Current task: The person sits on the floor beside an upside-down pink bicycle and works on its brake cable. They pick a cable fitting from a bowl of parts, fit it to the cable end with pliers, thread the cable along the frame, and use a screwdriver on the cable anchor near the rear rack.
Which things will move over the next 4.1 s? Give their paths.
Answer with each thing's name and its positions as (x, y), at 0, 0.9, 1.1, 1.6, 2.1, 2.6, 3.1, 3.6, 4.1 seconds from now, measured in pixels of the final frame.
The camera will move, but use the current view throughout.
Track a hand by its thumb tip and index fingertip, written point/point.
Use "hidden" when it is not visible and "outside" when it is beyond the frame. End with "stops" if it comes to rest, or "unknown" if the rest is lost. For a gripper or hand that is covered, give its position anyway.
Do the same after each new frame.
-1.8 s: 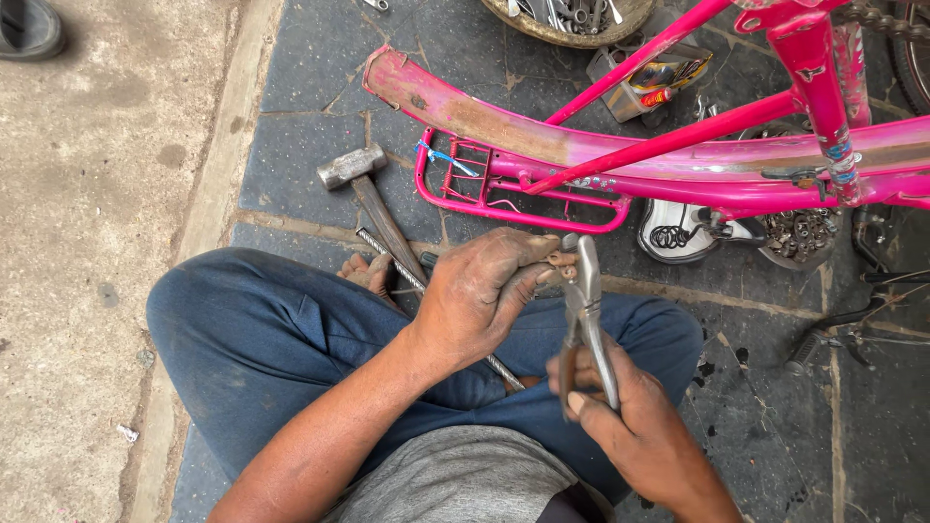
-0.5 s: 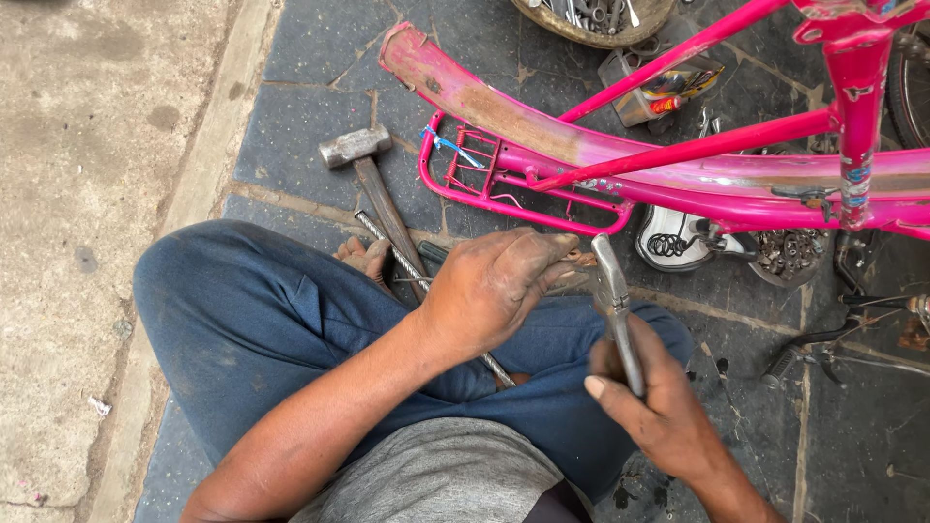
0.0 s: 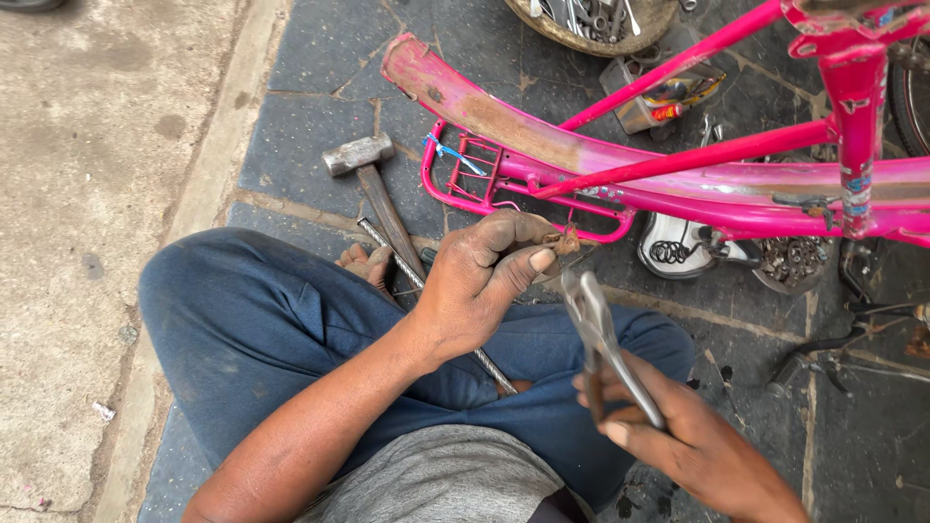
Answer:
metal pliers: (603, 343) (683, 314) (682, 320) (699, 335) (687, 350) (711, 339) (572, 405) (554, 380) (610, 410)
brake cable with rusty fitting: (564, 245) (574, 326) (577, 344) (580, 353) (570, 344) (588, 336) (590, 316) (578, 315) (647, 356)
left hand: (553, 258)/(557, 235) (561, 342)/(570, 317) (563, 364)/(569, 334) (566, 365)/(573, 333) (556, 353)/(567, 321) (564, 350)/(577, 323) (568, 330)/(568, 301) (563, 339)/(552, 318) (648, 342)/(640, 363)
right hand: (616, 430)/(590, 357) (756, 313)/(727, 278) (754, 303)/(727, 277) (766, 297)/(794, 250) (764, 351)/(740, 291) (674, 414)/(656, 373) (560, 461)/(546, 424) (546, 427)/(543, 391) (608, 450)/(594, 425)

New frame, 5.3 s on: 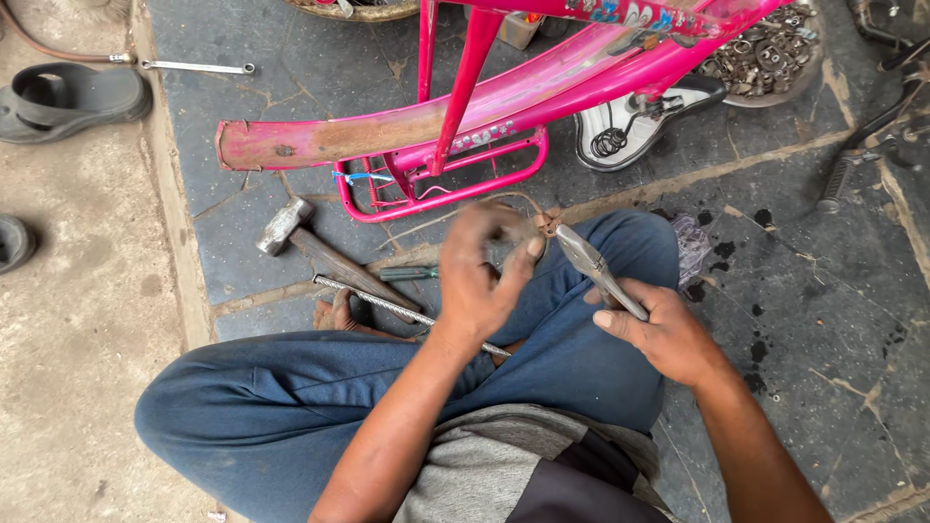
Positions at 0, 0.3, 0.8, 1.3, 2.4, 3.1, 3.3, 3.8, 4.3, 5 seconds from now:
metal pliers: (600, 272) (607, 271) (611, 261) (582, 245) (564, 275) (607, 288) (593, 298) (602, 278) (619, 272) (632, 271)
brake cable with rusty fitting: (548, 224) (548, 231) (552, 224) (542, 211) (554, 223) (548, 235) (553, 248) (560, 259) (569, 266) (560, 257)
left hand: (543, 242)/(527, 205) (550, 252)/(549, 220) (573, 259)/(552, 220) (552, 231)/(541, 210) (557, 246)/(545, 214) (551, 257)/(544, 231) (553, 269)/(548, 243) (556, 282)/(549, 255) (568, 288)/(554, 259) (566, 276)/(541, 257)
right hand: (597, 318)/(592, 300) (610, 316)/(604, 298) (610, 299)/(615, 281) (605, 250)/(621, 240) (590, 324)/(564, 289) (624, 348)/(592, 336) (594, 358)/(565, 326) (605, 326)/(582, 289) (605, 301)/(611, 272) (620, 328)/(611, 292)

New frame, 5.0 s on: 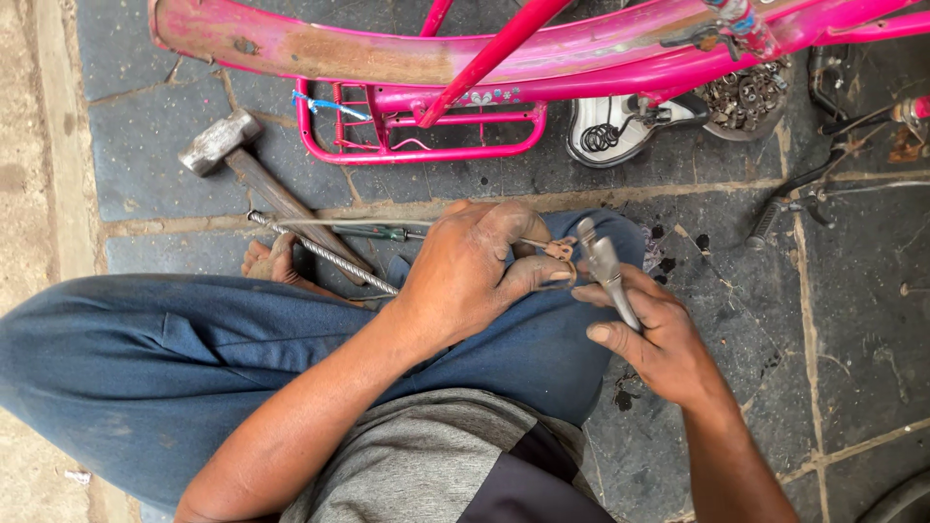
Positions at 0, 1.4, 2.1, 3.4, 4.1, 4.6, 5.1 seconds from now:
metal pliers: (609, 276) (580, 246) (596, 244) (592, 228) (591, 231) (559, 195) (534, 150)
brake cable with rusty fitting: (561, 251) (543, 219) (541, 219) (543, 218) (541, 216) (518, 192) (507, 148)
left hand: (563, 273)/(540, 247) (548, 246)/(531, 214) (547, 250)/(529, 215) (552, 254)/(543, 212) (548, 246)/(531, 213) (528, 212)/(508, 184) (514, 167)/(502, 137)
right hand: (588, 330)/(581, 292) (581, 273)/(598, 224) (599, 284)/(587, 201) (587, 266)/(583, 196) (584, 257)/(596, 204) (562, 205)/(570, 176) (532, 164)/(546, 141)

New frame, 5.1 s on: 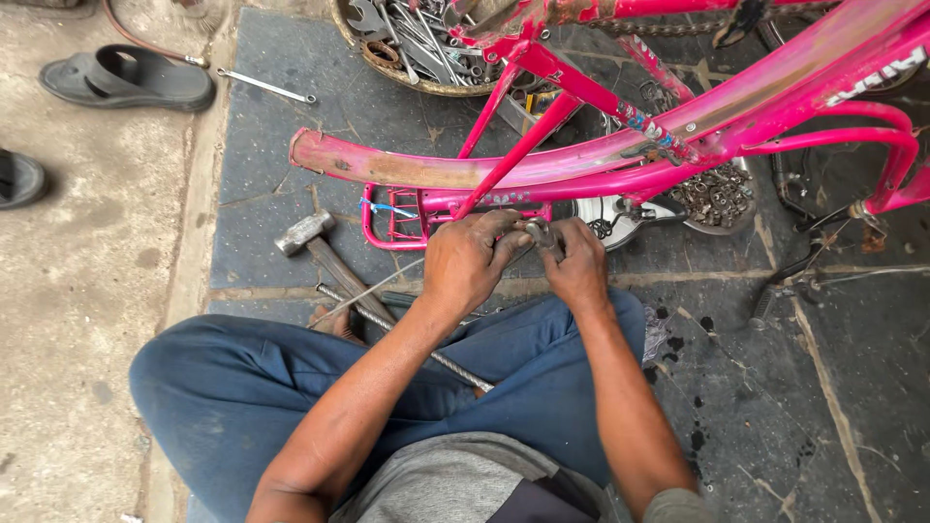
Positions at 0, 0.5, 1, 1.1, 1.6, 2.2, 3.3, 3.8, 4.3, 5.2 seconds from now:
metal pliers: (543, 237) (528, 273) (530, 302) (520, 314) (458, 341) (437, 311) stops
brake cable with rusty fitting: (520, 225) (494, 215) (493, 216) (493, 219) (506, 236) (178, 159) (105, 131) (139, 136) (139, 222) (227, 157)
green-handled screwdriver: (412, 299) (412, 299) (412, 299) (412, 299) (412, 299) (412, 299) (412, 299) (412, 299) (412, 299) (402, 279)
left hand: (526, 237)/(517, 218) (494, 220)/(491, 207) (491, 225)/(492, 211) (493, 226)/(493, 212) (496, 254)/(497, 233) (152, 178)/(191, 153) (103, 156)/(125, 120) (138, 143)/(148, 118) (106, 172)/(128, 184) (209, 151)/(225, 144)
right hand: (542, 247)/(552, 229) (509, 291)/(503, 287) (526, 300)/(512, 303) (517, 311)/(508, 310) (472, 335)/(472, 297) (440, 357)/(411, 325) (406, 257)/(369, 222) (393, 282)/(375, 250) (382, 412)/(373, 350) (404, 294)/(408, 270)

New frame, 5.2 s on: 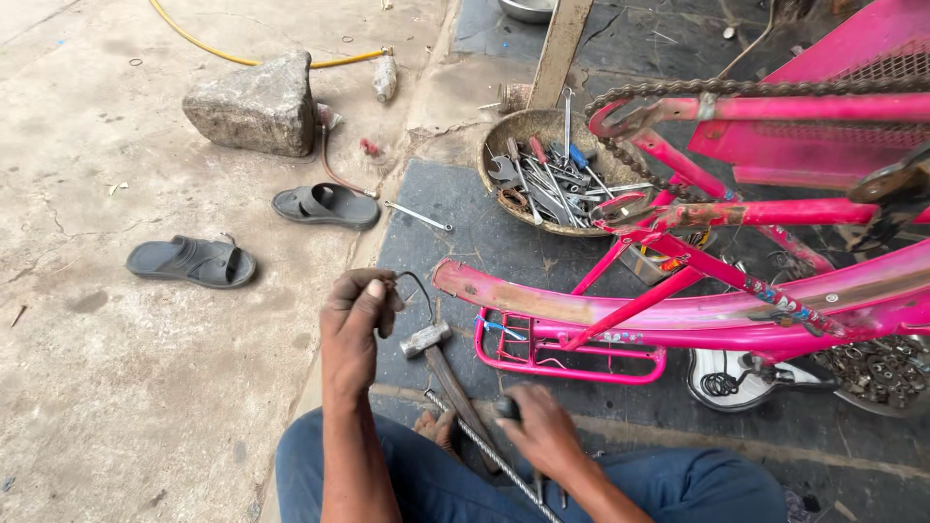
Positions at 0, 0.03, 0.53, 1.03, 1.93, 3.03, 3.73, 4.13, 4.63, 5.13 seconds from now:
brake cable with rusty fitting: (392, 289) (397, 291) (475, 312) (503, 357) (518, 374) (471, 369) (390, 422) (444, 398) (469, 408) (453, 359)
green-handled screwdriver: (507, 408) (518, 409) (647, 478) (599, 433) (640, 450) (629, 461) (599, 451) (579, 489) (576, 477) (581, 441)
left hand: (382, 284)/(393, 278) (387, 285)/(398, 278) (477, 320)/(479, 299) (496, 369)/(504, 334) (509, 379)/(506, 351) (469, 378)/(463, 379) (381, 428)/(387, 408) (438, 413)/(431, 388) (470, 419)/(469, 395) (459, 369)/(453, 356)
right hand: (506, 423)/(514, 399) (512, 424)/(522, 399) outside/(632, 481) (623, 479)/(619, 418) (664, 492)/(657, 434) (654, 500)/(651, 449) (617, 487)/(616, 445) outside/(599, 474) (612, 521)/(593, 460) (608, 478)/(594, 427)

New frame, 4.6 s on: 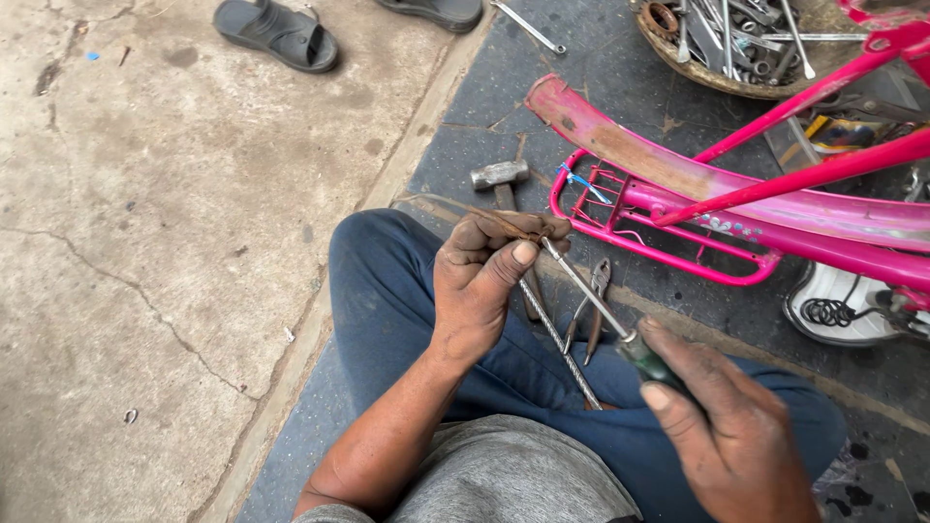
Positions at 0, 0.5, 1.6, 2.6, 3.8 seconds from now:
brake cable with rusty fitting: (532, 235) (528, 181) (545, 198) (552, 190) (487, 169)
green-handled screwdriver: (626, 337) (640, 310) hidden hidden hidden
round bowl of tools: (748, 26) (748, 26) outside outside outside
left hand: (529, 246)/(535, 224) (532, 193)/(529, 179) (551, 205)/(552, 189) (554, 197)/(555, 184) (482, 179)/(483, 175)
right hand: (649, 387)/(652, 327) (656, 352)/(661, 301) (592, 17)/outside (647, 39)/(652, 38) (530, 198)/(524, 174)

